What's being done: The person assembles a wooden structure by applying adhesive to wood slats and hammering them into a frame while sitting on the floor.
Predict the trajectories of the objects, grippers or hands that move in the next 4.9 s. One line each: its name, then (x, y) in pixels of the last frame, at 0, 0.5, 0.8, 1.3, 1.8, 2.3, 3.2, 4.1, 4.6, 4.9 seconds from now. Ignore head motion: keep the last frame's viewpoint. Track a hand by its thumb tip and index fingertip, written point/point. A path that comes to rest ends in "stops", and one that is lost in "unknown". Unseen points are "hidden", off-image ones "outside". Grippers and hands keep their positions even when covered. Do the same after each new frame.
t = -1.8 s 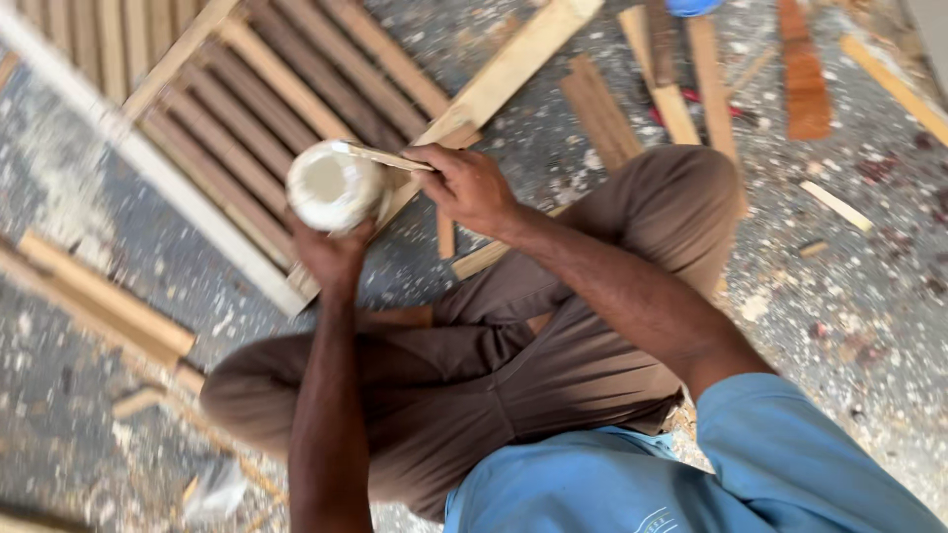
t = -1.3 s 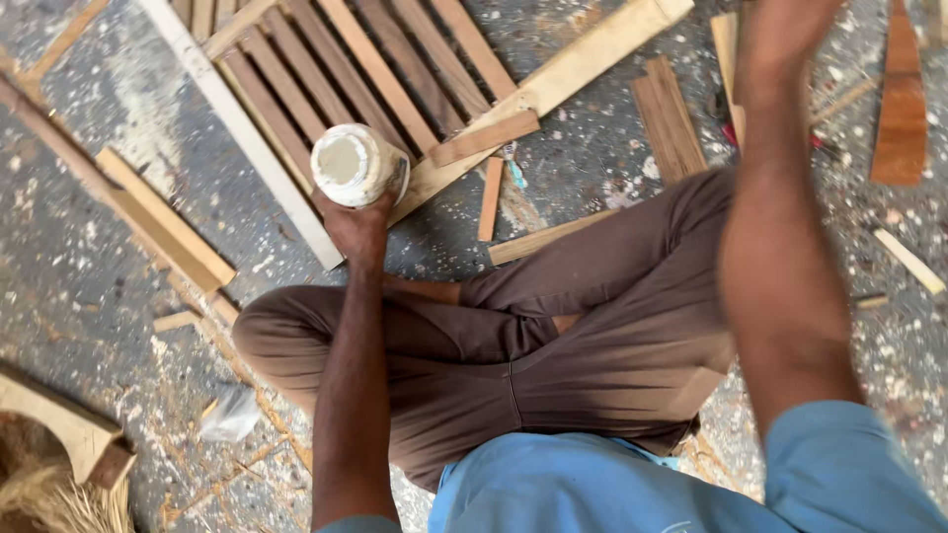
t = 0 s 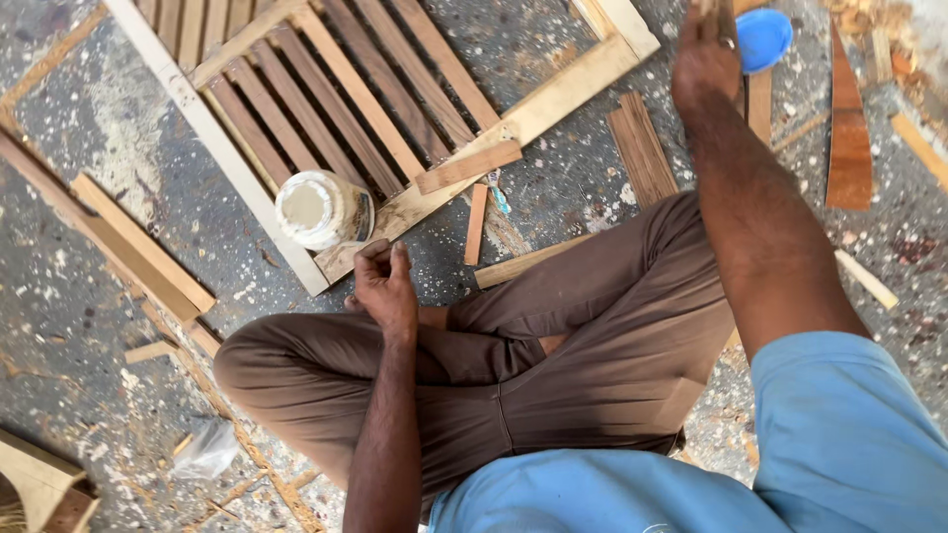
thin glue applicator stick: hidden (742, 9) outside (532, 33) (489, 80) (392, 166) hidden (394, 207) (463, 298) (452, 321)
long pale wooden slat: (683, 118) (658, 120) (644, 122) (445, 199) (393, 204) (386, 187) (374, 187) (360, 202) (204, 308) (157, 328)
wooden-handled hammer: (726, 27) (682, 80) stops
left hand: (396, 246)/(386, 247) (394, 254)/(384, 255) (410, 253)/(403, 249) (470, 264)/(461, 236) (410, 232)/(431, 221) (438, 204)/(417, 208) (437, 201)/(432, 215) (427, 197)/(423, 190) (296, 251)/(321, 224) (279, 268)/(297, 237)
right hand: (692, 54)/(703, 1) (702, 79)/(728, 15) (699, 35)/outside (493, 97)/(543, 3) (506, 96)/(505, 73) (419, 170)/(414, 153) (313, 202)/(317, 195) (435, 198)/(425, 192) (519, 320)/(505, 301) (507, 341)/(500, 325)

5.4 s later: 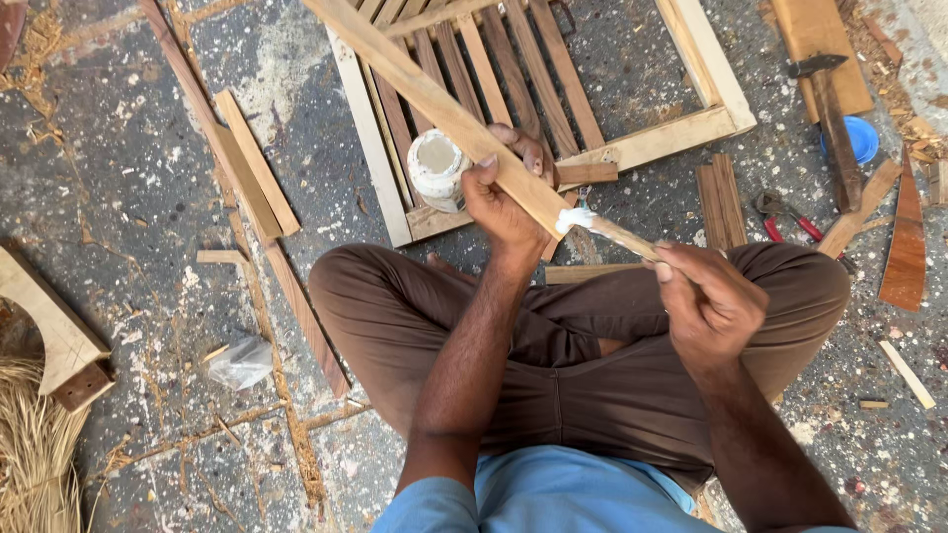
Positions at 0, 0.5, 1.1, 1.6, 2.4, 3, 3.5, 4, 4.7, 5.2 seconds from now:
thin glue applicator stick: (619, 235) (638, 231) (604, 259) (637, 242) (624, 232) (647, 221) (638, 226) (626, 213) (743, 155) (784, 29)
long pale wooden slat: (440, 108) (431, 112) (431, 112) (444, 142) (494, 176) (507, 181) (510, 170) (507, 181) (490, 70) (586, 134)
left hand: (489, 158)/(511, 138) (483, 160)/(507, 139) (487, 163)/(508, 143) (478, 158)/(495, 141) (499, 169)/(518, 155) (506, 174)/(527, 161) (505, 169)/(528, 152) (506, 176)/(527, 162) (528, 69)/(520, 58) (607, 176)/(589, 146)
right hand: (664, 263)/(666, 247) (671, 261)/(674, 242) (644, 284)/(643, 266) (674, 283)/(674, 257) (640, 267)/(650, 249) (657, 253)/(664, 237) (649, 258)/(660, 245) (656, 242)/(657, 234) (750, 205)/(771, 179) (807, 103)/(823, 88)

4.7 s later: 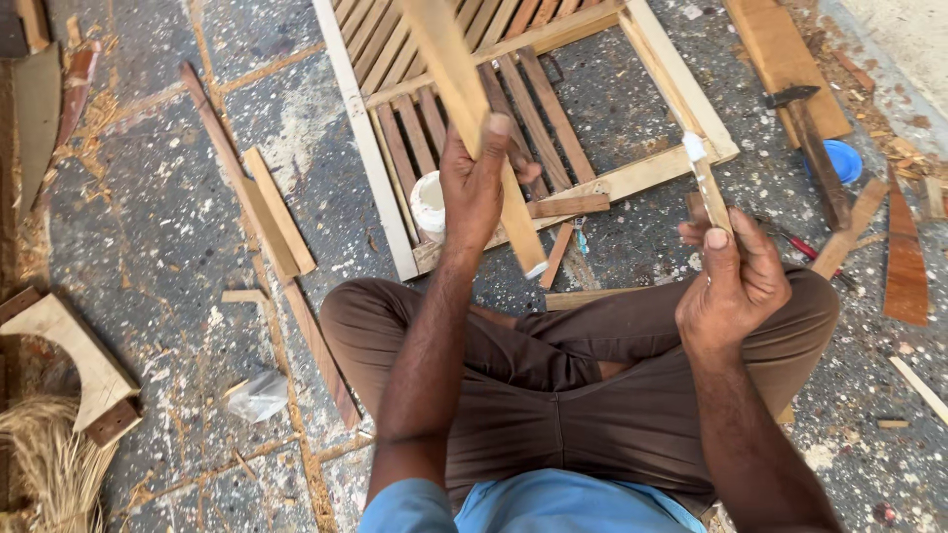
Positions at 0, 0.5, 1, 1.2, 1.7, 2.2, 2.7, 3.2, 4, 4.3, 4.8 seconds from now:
thin glue applicator stick: (708, 188) (720, 80) (731, 113) (704, 110) (521, 175) (462, 211) (478, 203) (525, 204) (554, 51) (570, 38) (566, 44)
long pale wooden slat: (476, 126) (562, 176) (558, 185) (553, 200) (368, 158) (319, 153) (321, 154) (343, 141) (461, 150) (468, 144) (469, 145)
left hand: (507, 123)/(502, 114) (582, 210)/(568, 187) (576, 219)/(565, 196) (572, 231)/(561, 211) (286, 105)/(370, 106) (266, 145)/(321, 120) (283, 141)/(324, 120) (307, 126)/(353, 117) (443, 151)/(474, 172) (447, 150)/(480, 168) (450, 148)/(481, 169)
right hand: (719, 232)/(735, 208) (751, 140)/(759, 126) (771, 160)/(763, 145) (745, 146)/(736, 139) (550, 191)/(550, 171) (472, 209)/(476, 204) (483, 202)/(488, 198) (557, 191)/(550, 191) (605, 67)/(595, 74) (634, 60)/(606, 61) (622, 73)/(599, 73)

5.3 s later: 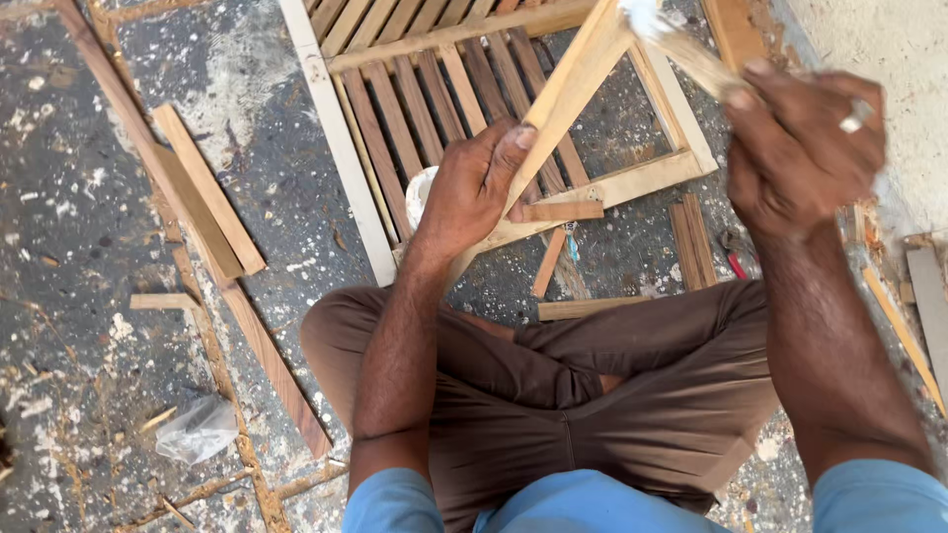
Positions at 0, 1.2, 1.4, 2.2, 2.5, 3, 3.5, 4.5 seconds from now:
thin glue applicator stick: (690, 56) (740, 48) (742, 62) (718, 73) (756, 58) (726, 65) (718, 60) (445, 223)
long pale wooden slat: (538, 136) (543, 134) (552, 121) (550, 115) (550, 119) (550, 124) (547, 124) (279, 162)
left hand: (525, 142)/(539, 161) (527, 152)/(532, 159) (540, 156)/(539, 113) (545, 153)/(534, 92) (547, 154)/(536, 95) (541, 156)/(532, 103) (539, 154)/(530, 106) (241, 159)/(279, 125)
right hand: (748, 105)/(734, 106) (782, 122)/(780, 107) (783, 134)/(798, 99) (778, 135)/(790, 114) (792, 123)/(803, 104) (779, 107)/(789, 80) (779, 105)/(780, 88) (460, 239)/(463, 218)

